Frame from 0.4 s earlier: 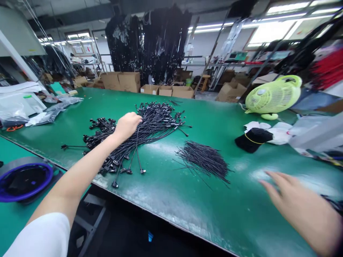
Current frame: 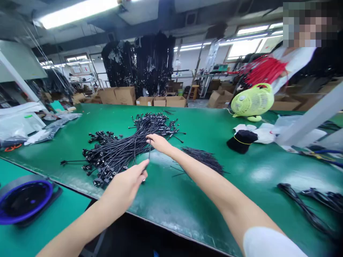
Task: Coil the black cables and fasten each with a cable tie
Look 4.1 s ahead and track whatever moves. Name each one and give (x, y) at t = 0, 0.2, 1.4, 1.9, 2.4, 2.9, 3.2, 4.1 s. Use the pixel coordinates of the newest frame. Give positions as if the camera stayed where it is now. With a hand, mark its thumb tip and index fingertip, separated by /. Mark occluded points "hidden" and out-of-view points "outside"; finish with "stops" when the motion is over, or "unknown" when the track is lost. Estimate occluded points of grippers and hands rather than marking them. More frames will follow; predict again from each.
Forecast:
black cable with connectors: (150, 151) (121, 154) (141, 169) (165, 187) (165, 190) (174, 209) (171, 213) (154, 178)
left hand: (141, 171)/(147, 161) (104, 184)/(105, 189) unknown
right hand: (148, 141)/(146, 137) (142, 124)/(139, 125) (199, 181)/(195, 179) (170, 185)/(170, 181) (168, 181)/(166, 185) (183, 182)/(169, 184) (174, 176)/(172, 177) (163, 194)/(161, 198)

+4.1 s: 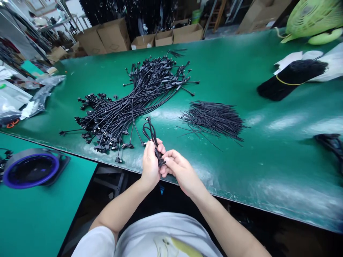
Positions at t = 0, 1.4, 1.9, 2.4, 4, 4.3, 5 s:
black cable with connectors: (154, 143) (183, 178) (171, 152) (168, 151) hidden (192, 153) (165, 151)
left hand: (153, 140)/(160, 144) (183, 181)/(177, 187) (169, 157)/(169, 166) (168, 155)/(172, 159) (172, 172)/(177, 168) (171, 168)/(175, 150) (160, 162)/(176, 162)
right hand: (165, 158)/(164, 161) (191, 178)/(196, 182) (201, 122)/(199, 122) (210, 121)/(207, 122) unknown

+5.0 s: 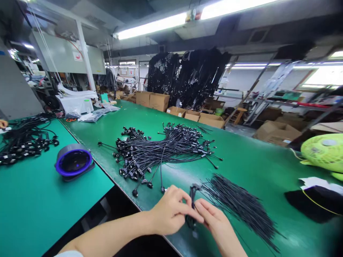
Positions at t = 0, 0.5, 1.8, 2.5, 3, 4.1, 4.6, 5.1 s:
black cable with connectors: (192, 206) (191, 211) (182, 205) (177, 204) (179, 195) (185, 206) (187, 207) (187, 209)
left hand: (185, 215)/(203, 224) (188, 216)/(188, 221) (177, 191)/(189, 202) (175, 184)/(183, 192) (178, 175)/(184, 176) (179, 181)/(177, 179) (186, 182)/(181, 172) (196, 224)/(197, 207)
right hand: (194, 199)/(197, 213) (189, 215)/(186, 224) (175, 237)/(178, 225) (172, 228)/(172, 236) (178, 212)/(175, 215) (199, 220)/(192, 205) (184, 219)/(183, 205) (190, 219)/(186, 213)

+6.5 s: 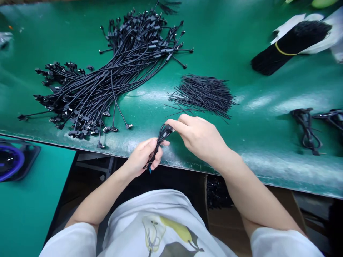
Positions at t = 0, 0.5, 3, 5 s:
black cable with connectors: hidden hidden (107, 94) (178, 51)
left hand: (158, 138)/(168, 145) (163, 136)/(167, 143) (112, 112)/(111, 104) (72, 49)/(76, 64)
right hand: (179, 127)/(166, 125) (170, 127)/(162, 122) (234, 101)/(225, 102) unknown

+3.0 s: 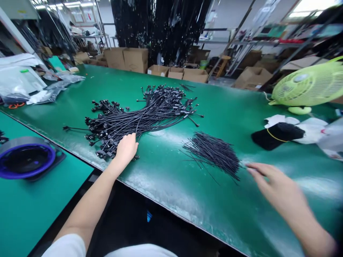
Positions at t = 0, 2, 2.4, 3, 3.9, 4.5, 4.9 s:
black cable with connectors: (137, 130) (202, 127) (182, 164) (167, 156) (176, 178) (171, 183) (171, 185)
left hand: (136, 144)/(137, 137) (141, 109)/(136, 114) (179, 174)/(176, 175) (146, 157)/(150, 163) (173, 177)/(172, 189) (171, 185)/(173, 193) (167, 192)/(169, 191)

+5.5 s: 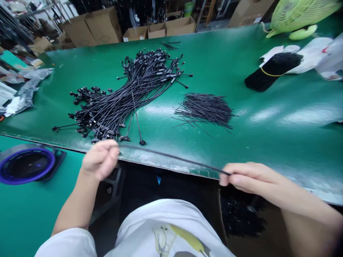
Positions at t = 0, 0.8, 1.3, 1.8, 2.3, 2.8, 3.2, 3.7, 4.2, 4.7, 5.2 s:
black cable with connectors: (169, 156) (150, 138) (146, 144) (154, 155) (169, 155) (169, 162) (178, 163) (179, 163) (181, 168) (179, 173) (184, 157)
left hand: (115, 153)/(118, 155) (119, 137)/(124, 139) (113, 149)/(125, 152) (139, 149)/(145, 149) (160, 155)/(164, 166) (178, 175)/(177, 179) (178, 175)/(181, 179) (178, 169)/(178, 179) (179, 167)/(176, 178) (177, 172)/(172, 180) (179, 158)/(176, 167)
right hand: (223, 173)/(222, 182) (205, 157)/(197, 152) unknown

